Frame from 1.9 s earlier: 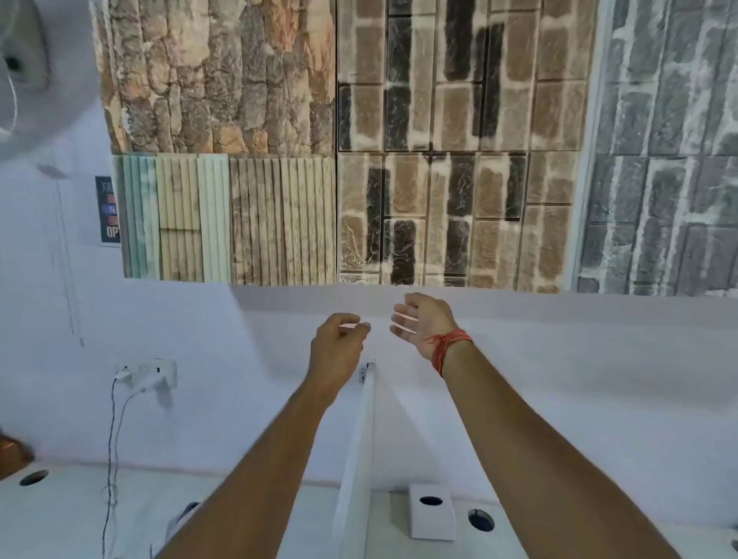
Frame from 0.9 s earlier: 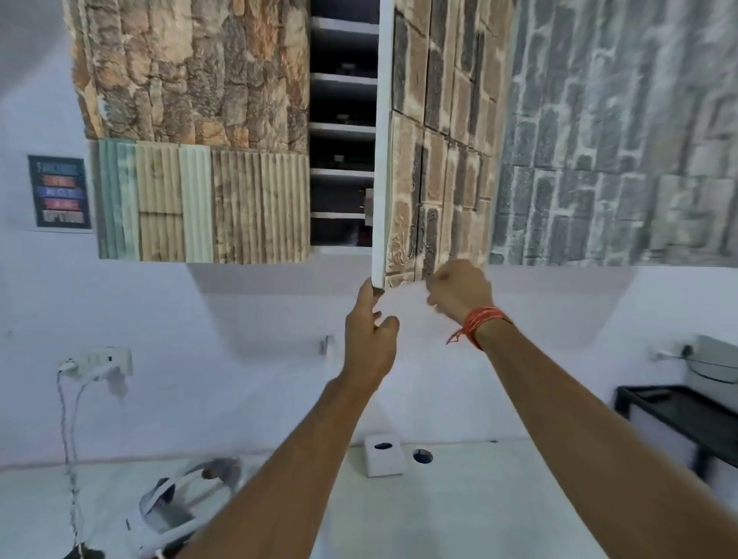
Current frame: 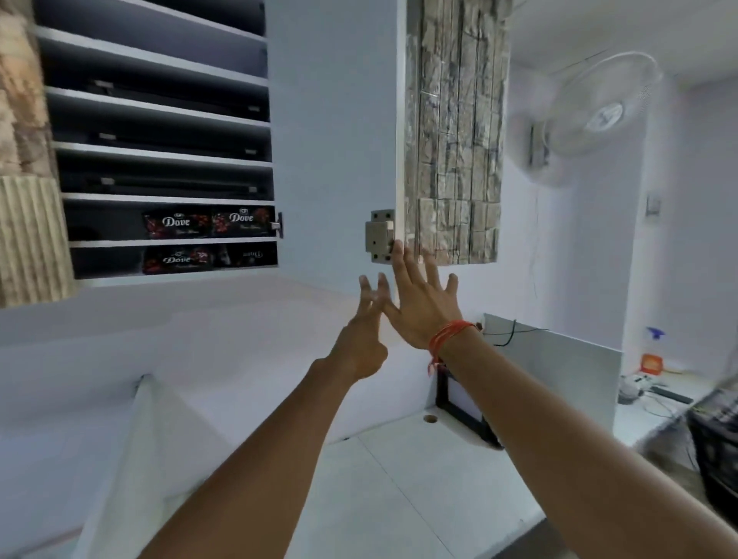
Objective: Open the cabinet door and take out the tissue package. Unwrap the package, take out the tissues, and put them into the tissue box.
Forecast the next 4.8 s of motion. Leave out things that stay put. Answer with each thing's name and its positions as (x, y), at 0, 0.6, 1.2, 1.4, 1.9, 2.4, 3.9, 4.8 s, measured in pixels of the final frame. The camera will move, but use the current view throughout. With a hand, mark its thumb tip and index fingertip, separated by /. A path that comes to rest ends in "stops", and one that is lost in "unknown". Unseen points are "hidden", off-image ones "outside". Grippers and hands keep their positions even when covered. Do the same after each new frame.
brown brick-patterned cabinet door: (337, 138) (328, 144) (365, 182) (365, 182) (365, 182) (365, 182) hidden hidden
black and clear Dove tissue package: (179, 259) (179, 259) (179, 259) (179, 259) (164, 259) (149, 263) (209, 484) (205, 514)
stack of white tissues: hidden hidden hidden hidden hidden hidden (210, 459) (216, 484)
left hand: (381, 343)/(383, 272) (334, 338)/(344, 282) (138, 298)/(127, 268) (130, 300)/(135, 289) (172, 307)/(164, 296) (170, 311)/(157, 299) (214, 513)/(214, 512) outside/(204, 555)
right hand: (380, 289)/(400, 242) (360, 267)/(380, 238) (178, 282)/(196, 264) (168, 277)/(191, 260) (155, 271)/(186, 256) (147, 282)/(176, 262) (222, 538)/(222, 521) (224, 519)/(227, 517)

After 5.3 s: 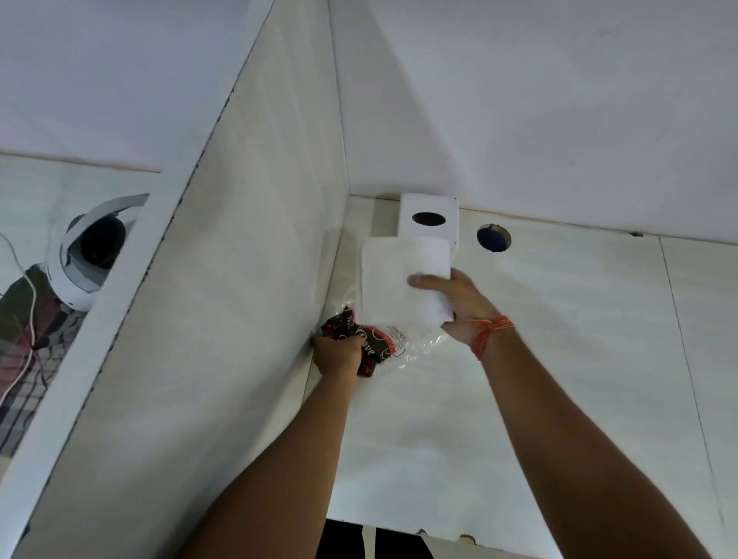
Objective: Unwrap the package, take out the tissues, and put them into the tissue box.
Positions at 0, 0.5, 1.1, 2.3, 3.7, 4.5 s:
black and clear Dove tissue package: (371, 341) (344, 320) stops
stack of white tissues: (404, 282) (417, 293) (409, 304) stops
white square tissue box: (428, 222) (428, 222) (425, 226) (441, 302) (445, 301) (473, 280)
gray square tissue box lid: hidden hidden hidden (431, 330) (440, 317) (383, 237)
left hand: (364, 338)/(337, 341) (379, 262)/(399, 277) (393, 266)/(367, 256) (432, 300)/(433, 315) (442, 303)/(432, 305) (409, 250)/(345, 231)
right hand: (409, 285)/(405, 271) (410, 294)/(406, 281) (428, 249)/(439, 217) (459, 291)/(450, 305) (461, 298)/(449, 293) (511, 282)/(487, 275)

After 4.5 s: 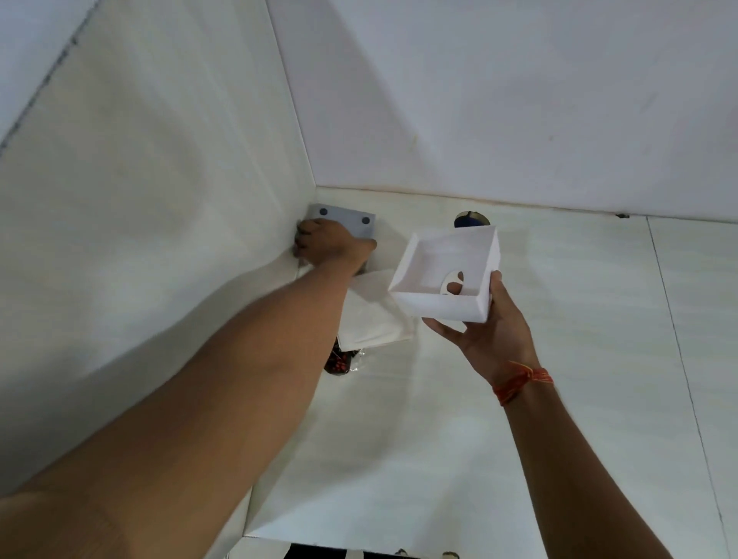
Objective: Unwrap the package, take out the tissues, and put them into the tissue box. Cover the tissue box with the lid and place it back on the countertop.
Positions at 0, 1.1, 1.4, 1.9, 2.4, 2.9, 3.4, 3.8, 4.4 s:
stack of white tissues: (375, 313) (341, 271) (362, 279) (403, 322) (378, 331) (377, 338) (381, 332) (368, 330) (363, 324)
white square tissue box: (447, 274) (466, 313) (388, 335) (403, 361) (387, 340) stops
gray square tissue box lid: (341, 231) (323, 238) stops
left hand: (378, 243)/(308, 226) (364, 284)/(356, 277) (361, 292)/(359, 272) (401, 332)/(403, 297) (369, 298)/(377, 304) (370, 329)/(358, 332) (370, 343)/(348, 332) (366, 334)/(359, 308) (361, 335)/(352, 317)
right hand: (487, 275)/(461, 269) (505, 314)/(477, 310) (421, 316)/(399, 319) (463, 259)/(423, 281) (418, 288)/(416, 289) (416, 311)/(429, 291) (413, 321)/(429, 313) (394, 339)/(384, 312) (388, 346)/(387, 314)

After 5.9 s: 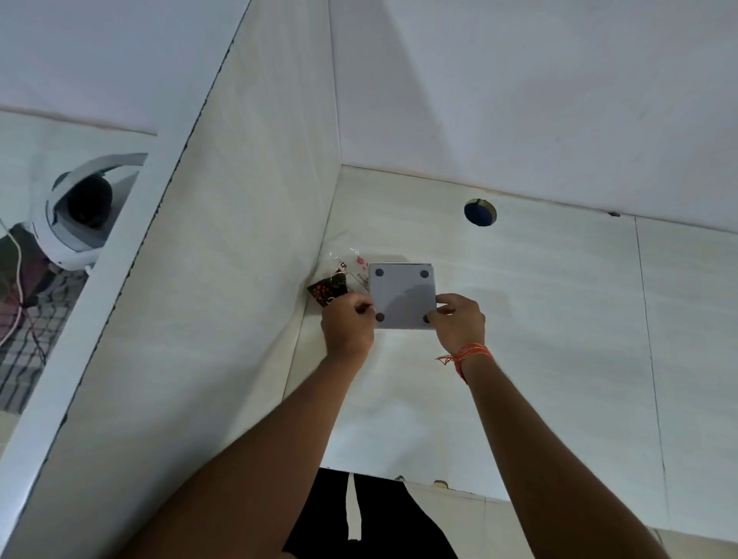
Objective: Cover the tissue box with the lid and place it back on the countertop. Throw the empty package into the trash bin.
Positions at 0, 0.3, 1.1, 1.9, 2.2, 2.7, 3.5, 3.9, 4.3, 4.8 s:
black and clear Dove tissue package: (337, 280) (337, 280) (337, 280) (337, 280) (337, 280) (337, 280) (406, 320) (411, 322) (424, 321) (440, 330)
white square tissue box: (402, 302) (402, 302) (407, 271) (420, 246) (422, 200) stops
left hand: (369, 309)/(372, 304) (373, 301)/(376, 297) (364, 244)/(382, 276) (389, 216)/(387, 232) (392, 181)/(396, 197) (389, 202)/(378, 200) (357, 311)/(359, 315) (387, 307)/(374, 322) (377, 325)/(375, 317) (391, 282)/(406, 315)
right hand: (430, 316)/(430, 302) (433, 303)/(435, 293) (441, 313)/(438, 287) (436, 244)/(444, 239) (436, 200)/(437, 204) (437, 207)/(457, 221) (429, 316)/(433, 303) (441, 323)/(444, 308) (456, 338)/(456, 324) (472, 327)/(473, 321)

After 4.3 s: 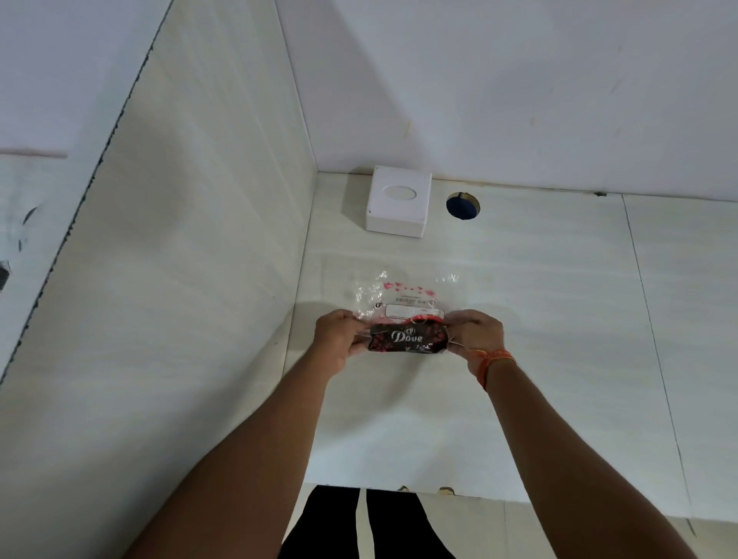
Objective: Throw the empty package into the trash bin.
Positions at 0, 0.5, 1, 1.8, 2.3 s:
black and clear Dove tissue package: (406, 323) (413, 326) (421, 311) (437, 364) (597, 545)
left hand: (364, 331)/(361, 323) (371, 286)/(390, 318) (422, 324)/(422, 317) (435, 375)/(443, 378) outside
right hand: (448, 337)/(446, 322) (461, 324)/(459, 318) (434, 312)/(440, 300) (449, 388)/(443, 372) outside

